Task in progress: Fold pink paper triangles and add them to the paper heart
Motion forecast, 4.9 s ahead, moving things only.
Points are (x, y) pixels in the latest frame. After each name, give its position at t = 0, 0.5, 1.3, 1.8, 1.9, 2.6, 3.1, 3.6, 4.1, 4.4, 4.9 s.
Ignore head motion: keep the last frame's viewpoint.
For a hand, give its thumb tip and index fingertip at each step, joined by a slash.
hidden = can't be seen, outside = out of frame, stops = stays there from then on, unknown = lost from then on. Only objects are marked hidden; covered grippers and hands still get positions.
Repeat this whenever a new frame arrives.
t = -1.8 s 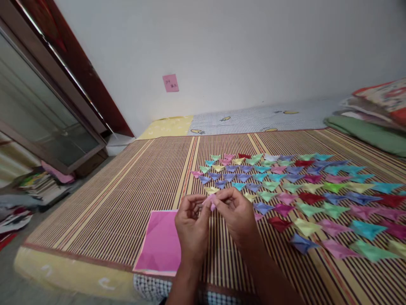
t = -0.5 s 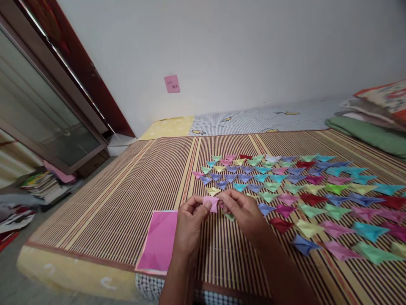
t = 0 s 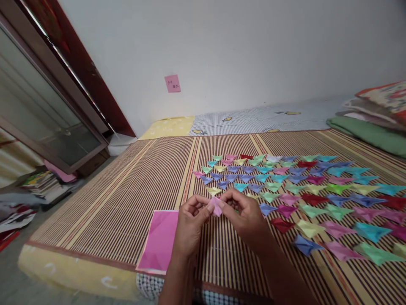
light pink folded paper triangle: (216, 206) (216, 207) (211, 202) (207, 199) (207, 199) (211, 198) stops
left hand: (215, 204)/(213, 208) (222, 206)/(218, 211) (211, 203)/(213, 202) (210, 200)/(208, 197) (210, 201)/(208, 197) (208, 198)/(212, 194) (210, 200)/(210, 196) (209, 199)/(211, 198) (211, 201)/(216, 198) (212, 202)/(215, 198) (213, 200)/(213, 200)
right hand: (219, 201)/(220, 210) (219, 201)/(219, 210) (218, 201)/(214, 209) (216, 200)/(211, 202) (215, 201)/(211, 203) (216, 198)/(216, 203) (217, 197)/(215, 201) (215, 198)/(216, 199) (215, 197)/(215, 198) (216, 196)/(216, 200) (215, 196)/(216, 201)

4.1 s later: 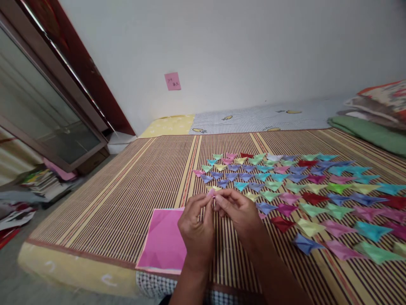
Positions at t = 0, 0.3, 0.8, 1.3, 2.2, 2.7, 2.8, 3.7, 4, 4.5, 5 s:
light pink folded paper triangle: (212, 194) (214, 194) (215, 196) (215, 195) (214, 197) (214, 197) (213, 196) (213, 199) (211, 197) (213, 199) (222, 196)
left hand: (212, 200)/(217, 196) (212, 200)/(215, 196) (213, 198)/(213, 199) (214, 198)/(211, 199) (212, 198)/(203, 197) (210, 197)/(201, 195) (209, 196)/(200, 195) (215, 197)/(216, 204) (213, 196)/(212, 203) (216, 194)/(215, 206) (216, 189)/(215, 190)
right hand: (215, 196)/(215, 196) (217, 195)/(216, 198) (215, 195)/(217, 199) (216, 194)/(220, 199) (215, 195)/(216, 200) (219, 191)/(218, 200) (218, 193)/(218, 203) (215, 198)/(217, 207) (215, 197)/(217, 206) (220, 196)/(220, 207) (229, 192)/(225, 200)

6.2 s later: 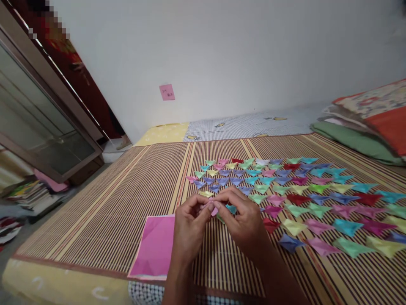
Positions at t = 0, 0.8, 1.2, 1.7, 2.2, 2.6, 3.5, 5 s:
left hand: (216, 203)/(214, 207) (217, 202)/(217, 207) (213, 201)/(211, 204) (215, 204)/(220, 206) (224, 207)/(222, 208) (221, 207)/(223, 207) (204, 200)/(208, 204) (211, 204)/(219, 204)
right hand: (218, 201)/(213, 207) (221, 198)/(219, 207) (223, 197)/(221, 202) (226, 200)/(222, 203) (231, 199)/(227, 203) (226, 205)/(219, 206) (217, 205)/(217, 214) (222, 201)/(221, 208)

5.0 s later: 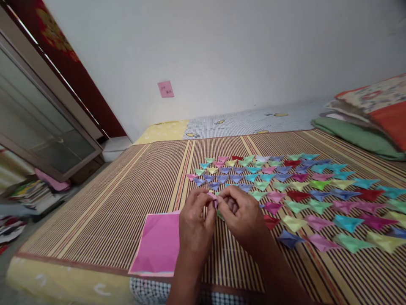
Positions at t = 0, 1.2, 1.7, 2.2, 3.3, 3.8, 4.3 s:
light pink folded paper triangle: (214, 200) (225, 201) (225, 200) (225, 201) (223, 205) stops
left hand: (210, 201)/(218, 202) (220, 205)/(229, 202) (221, 205)/(230, 203) (220, 202)/(229, 203) (217, 202)/(225, 202) (218, 204)/(226, 203) (218, 204)/(225, 206)
right hand: (221, 199)/(220, 205) (233, 202)/(231, 204) (231, 200)/(231, 204) (230, 197)/(231, 205) (229, 203)/(228, 206) (228, 201)/(228, 207) (227, 200)/(226, 207)

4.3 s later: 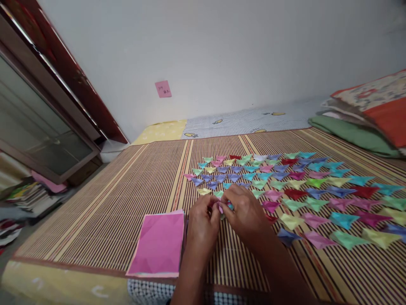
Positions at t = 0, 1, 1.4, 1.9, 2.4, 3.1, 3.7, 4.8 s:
light pink folded paper triangle: (220, 207) (215, 206) (215, 205) (216, 208) (221, 254) (265, 214) (254, 229) (250, 227)
left hand: (216, 204)/(223, 206) (217, 202)/(221, 204) (218, 200)/(221, 203) (215, 197)/(218, 205) (199, 220)/(200, 225) (210, 302)/outside (207, 300)/(214, 304) (246, 224)/(248, 229)
right hand: (225, 200)/(223, 207) (222, 202)/(221, 207) (223, 203)/(222, 211) (223, 205)/(222, 213) (232, 242)/(228, 255) (274, 212)/(273, 221) (262, 224)/(259, 234) (255, 223)/(252, 227)

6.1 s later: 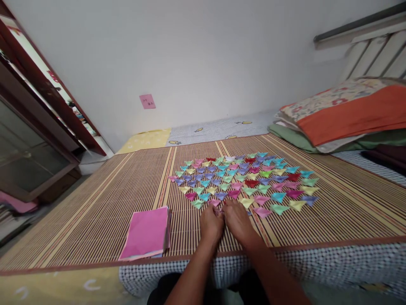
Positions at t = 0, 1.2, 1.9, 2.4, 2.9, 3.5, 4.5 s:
bright pink square paper sheet: (146, 233) (146, 233) (146, 233) (146, 231) (127, 228) (185, 245) (196, 268)
left hand: (219, 213)/(220, 213) (217, 210)/(220, 214) (155, 248)/(157, 239) (151, 247)/(155, 242) (119, 230)/(120, 232) (165, 233)/(167, 240) (171, 253)/(173, 262)
right hand: (225, 210)/(223, 213) (231, 209)/(227, 213) (228, 264)/(226, 271) (226, 264)/(225, 273) (224, 264)/(223, 272) (204, 230)/(206, 231) (219, 235)/(212, 235)

